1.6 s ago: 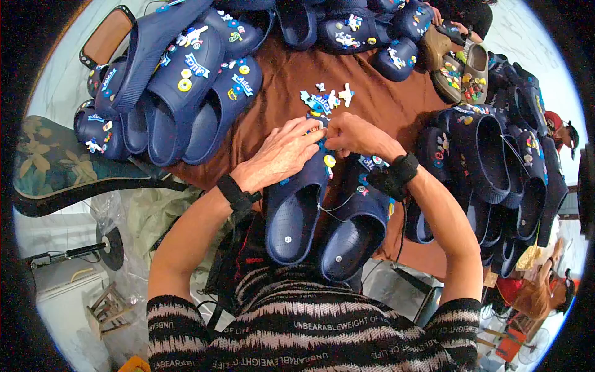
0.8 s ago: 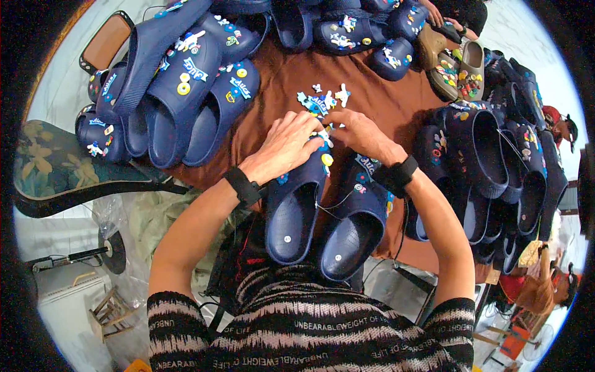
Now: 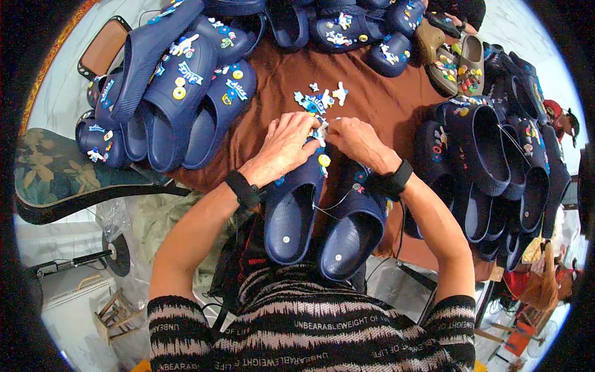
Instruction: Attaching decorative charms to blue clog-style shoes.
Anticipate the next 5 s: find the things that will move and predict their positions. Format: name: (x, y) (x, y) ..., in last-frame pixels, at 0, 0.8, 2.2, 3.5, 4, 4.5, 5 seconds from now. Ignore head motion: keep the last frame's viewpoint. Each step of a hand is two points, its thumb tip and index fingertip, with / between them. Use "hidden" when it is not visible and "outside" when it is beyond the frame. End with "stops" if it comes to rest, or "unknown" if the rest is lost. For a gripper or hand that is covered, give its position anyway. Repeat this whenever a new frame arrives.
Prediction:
navy clog with Alice banner and round charms: (294, 191) (294, 188) (292, 188) (309, 188) (308, 186) (310, 183) (310, 182)
left hand: (316, 143)/(315, 127) (315, 142)/(314, 128) (309, 145)/(310, 130) (300, 207)/(296, 169) (296, 201)/(284, 161) (292, 199)/(291, 161) (293, 200)/(292, 162)
right hand: (328, 136)/(333, 136) (318, 147)/(326, 146) (313, 137)/(321, 134) (343, 102)/(336, 92) (323, 110)/(312, 99) (334, 96)/(325, 86) (318, 89)/(316, 80)

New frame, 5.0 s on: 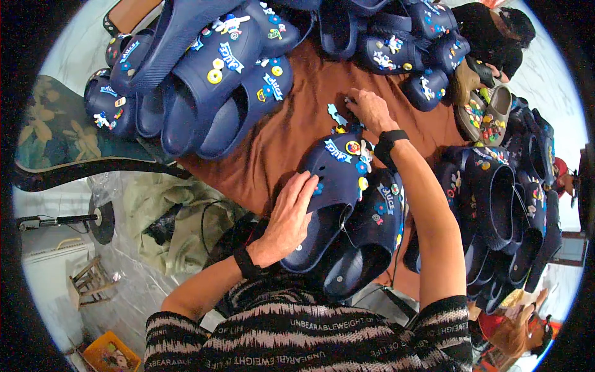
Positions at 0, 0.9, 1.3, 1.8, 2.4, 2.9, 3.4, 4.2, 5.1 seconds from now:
navy clog with Alice banner and round charms: (327, 200) (323, 203) (326, 202) (324, 203) (325, 199) (320, 214) (322, 208) (327, 196) hidden
round yellow charm: hidden (336, 137) (330, 151) (322, 169) (327, 162) stops
left hand: (305, 214)/(314, 177) (303, 213)/(304, 174) (309, 211)/(309, 174) (309, 212)/(310, 176) (302, 209)/(306, 176) (295, 229)/(303, 195) (298, 224)/(306, 189) (304, 208)/(305, 169) unknown
right hand: (348, 105)/(348, 94) (336, 142)/(338, 134) (323, 165)/(324, 157) (340, 172)/(325, 169) (385, 147)/(374, 143) (366, 139)/(351, 135) (359, 131)/(339, 124) (350, 124)/(348, 113) (327, 163)/(333, 165)

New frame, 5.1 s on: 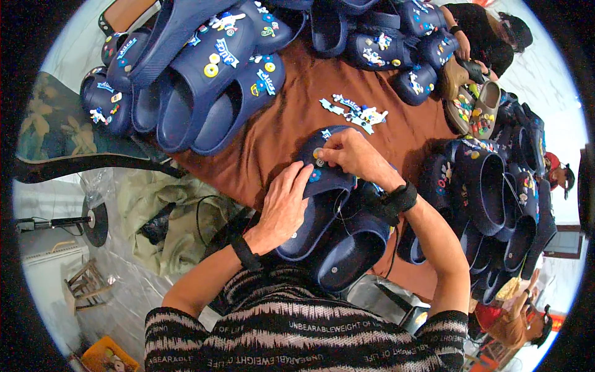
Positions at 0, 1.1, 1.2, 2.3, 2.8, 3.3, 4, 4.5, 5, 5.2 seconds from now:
navy clog with Alice banner and round charms: hidden (317, 191) (317, 191) (336, 183) (327, 192) (322, 190) (313, 180) (71, 69) (68, 41) (77, 39)
navy clog with Alice banner and flower charms: (359, 232) (359, 232) (359, 232) (359, 232) (358, 227) (352, 224) (351, 212) (260, 126) (117, 32) (124, 33)
right hand: (320, 155)/(326, 157) (320, 156)/(325, 151) (324, 151)/(330, 147) (403, 227)/(405, 213) (369, 199)/(373, 175) (406, 198)/(404, 183) (394, 207)/(384, 198) (389, 203)/(377, 204) stops

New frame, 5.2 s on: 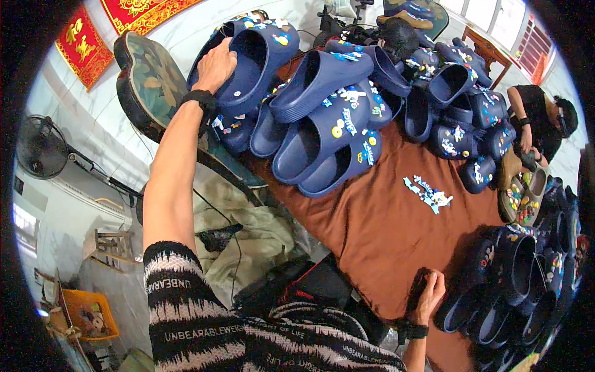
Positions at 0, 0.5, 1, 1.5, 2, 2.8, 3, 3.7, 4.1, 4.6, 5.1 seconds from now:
navy clog with Alice banner and round charms: (221, 45) (239, 64) (243, 61) (265, 68) (335, 98) stops
navy clog with Alice banner and flower charms: (258, 63) (261, 84) (261, 83) (311, 92) stops
navy clog with blue flower charm: hidden hidden hidden (471, 288) (471, 288) (471, 288) (471, 288) (462, 285) (447, 274) (409, 251) (381, 234)
navy clog with string tie: (516, 267) (516, 267) (516, 267) (516, 267) (516, 267) (516, 267) (516, 267) (515, 260) (512, 264) (503, 260) (498, 259)
left hand: (232, 52)/(230, 37) (238, 74)/(243, 59) (231, 76)/(227, 59) (289, 64)/(298, 48) unknown
right hand: (434, 273)/(428, 275) (435, 272)/(427, 275) (432, 275)/(427, 276) (427, 278)/(426, 275) (505, 307)/(511, 301) (492, 321)/(495, 318) (504, 319)/(509, 315) (517, 280)/(520, 279) (508, 288)/(516, 294) (487, 291)/(497, 294) (443, 288)/(447, 289)

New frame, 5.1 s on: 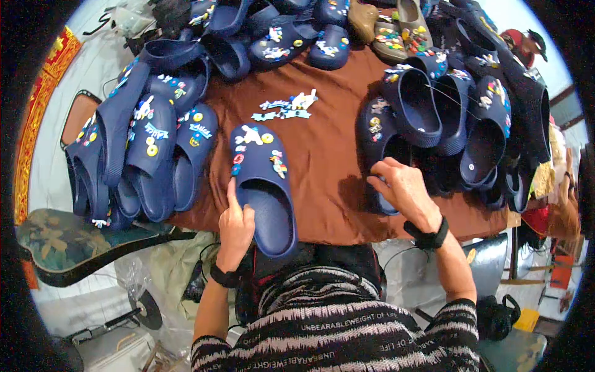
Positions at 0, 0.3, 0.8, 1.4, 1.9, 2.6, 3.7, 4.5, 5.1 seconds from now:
navy clog with blue flower charm: (263, 186) (275, 184) (285, 181) (286, 181) (289, 182) (289, 178) (291, 175) stops
white rabbit charm: (250, 135) (250, 135) (264, 130) (260, 124) (255, 142) hidden hidden hidden hidden
left hand: (244, 206)/(229, 178) (257, 205)/(243, 175) (270, 197)/(256, 166) (286, 195)/(291, 170) (287, 192)/(290, 167) (291, 193)/(294, 167) stops
right hand: (371, 180)/(379, 176) (319, 127)/(321, 124) (294, 125)/(295, 118) (282, 131)/(282, 124) (288, 135)/(287, 133) (302, 136)/(308, 133) (308, 152)/(314, 145) (312, 149)/(318, 145) (328, 156)/(326, 158)

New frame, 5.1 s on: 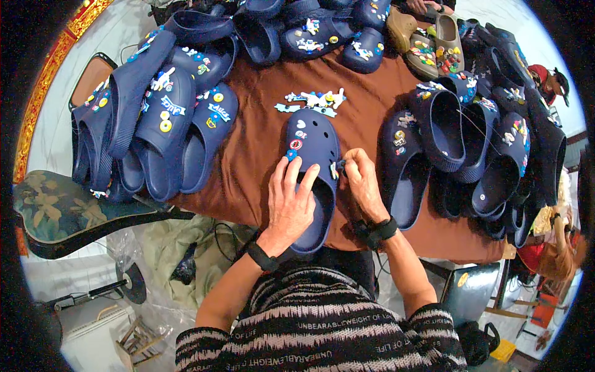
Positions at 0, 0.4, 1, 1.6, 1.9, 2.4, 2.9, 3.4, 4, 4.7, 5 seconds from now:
left hand: (306, 192)/(314, 166) (305, 192)/(314, 167) (307, 193)/(314, 166) (307, 193)/(315, 166) (305, 193)/(316, 167) (307, 192)/(316, 167) (303, 191)/(300, 162) (290, 189)/(286, 157) (291, 188)/(291, 157) stops
right hand: (348, 160)/(345, 162) (330, 167)/(337, 162) (332, 164)/(338, 165) (335, 164)/(337, 164) (348, 159)/(344, 166) (334, 85)/(337, 95) (302, 144)/(289, 142) (307, 149)/(306, 147) (307, 134)/(307, 125) (304, 139)/(305, 131) (307, 142)/(305, 133)

